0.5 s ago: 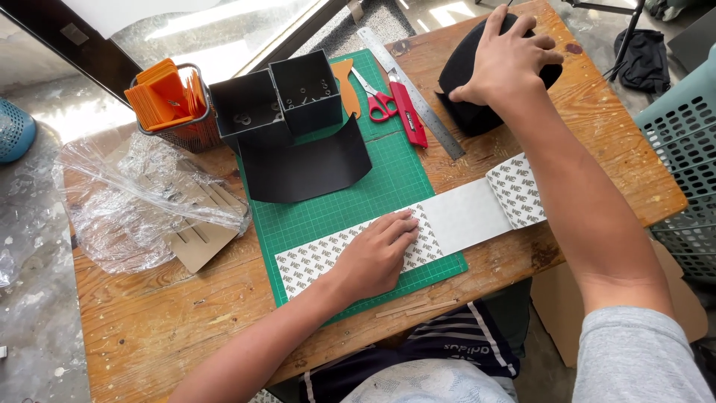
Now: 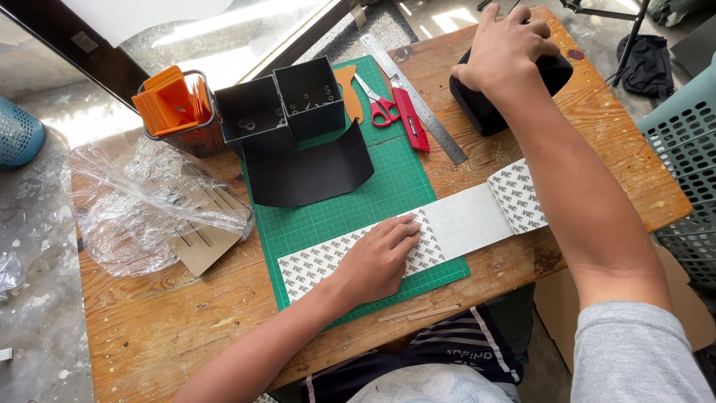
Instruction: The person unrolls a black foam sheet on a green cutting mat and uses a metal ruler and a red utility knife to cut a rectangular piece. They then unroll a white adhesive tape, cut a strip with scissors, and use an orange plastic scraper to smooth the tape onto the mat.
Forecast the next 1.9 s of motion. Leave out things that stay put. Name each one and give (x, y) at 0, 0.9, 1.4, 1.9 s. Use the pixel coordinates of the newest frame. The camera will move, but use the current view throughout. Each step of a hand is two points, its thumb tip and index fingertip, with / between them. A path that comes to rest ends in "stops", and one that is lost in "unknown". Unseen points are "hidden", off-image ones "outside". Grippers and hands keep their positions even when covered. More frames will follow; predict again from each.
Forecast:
right hand: (449, 73)/(499, 5) (457, 57)/(513, 20) (452, 63)/(517, 11) (404, 118)/(419, 105)

